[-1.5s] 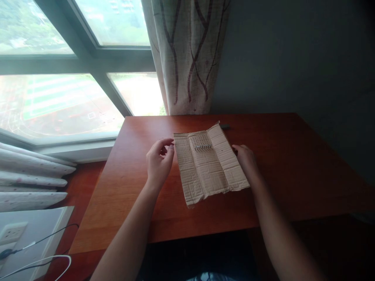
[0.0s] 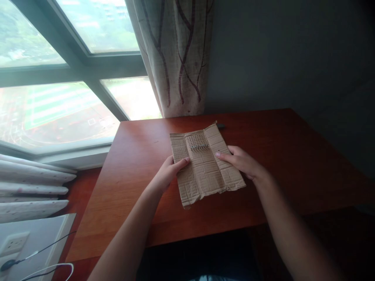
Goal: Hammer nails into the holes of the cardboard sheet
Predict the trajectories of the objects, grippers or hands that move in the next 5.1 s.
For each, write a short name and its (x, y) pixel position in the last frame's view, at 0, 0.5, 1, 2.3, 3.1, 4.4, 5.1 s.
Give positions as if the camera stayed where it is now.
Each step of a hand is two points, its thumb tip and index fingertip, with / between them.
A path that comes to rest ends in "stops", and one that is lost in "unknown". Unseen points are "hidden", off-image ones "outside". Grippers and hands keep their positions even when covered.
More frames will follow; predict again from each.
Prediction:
brown cardboard sheet with nails: (205, 164) (251, 134) (241, 131) (244, 129) stops
left hand: (193, 158)/(193, 156) (237, 129)/(233, 130) (232, 126)/(229, 127) (188, 142)/(193, 149) (188, 142)/(191, 150) (188, 141)/(189, 151) (188, 142)/(188, 152)
right hand: (216, 153)/(214, 155) (258, 128)/(255, 129) (251, 125)/(248, 127) (187, 141)/(185, 157) (186, 142)/(182, 155) stops

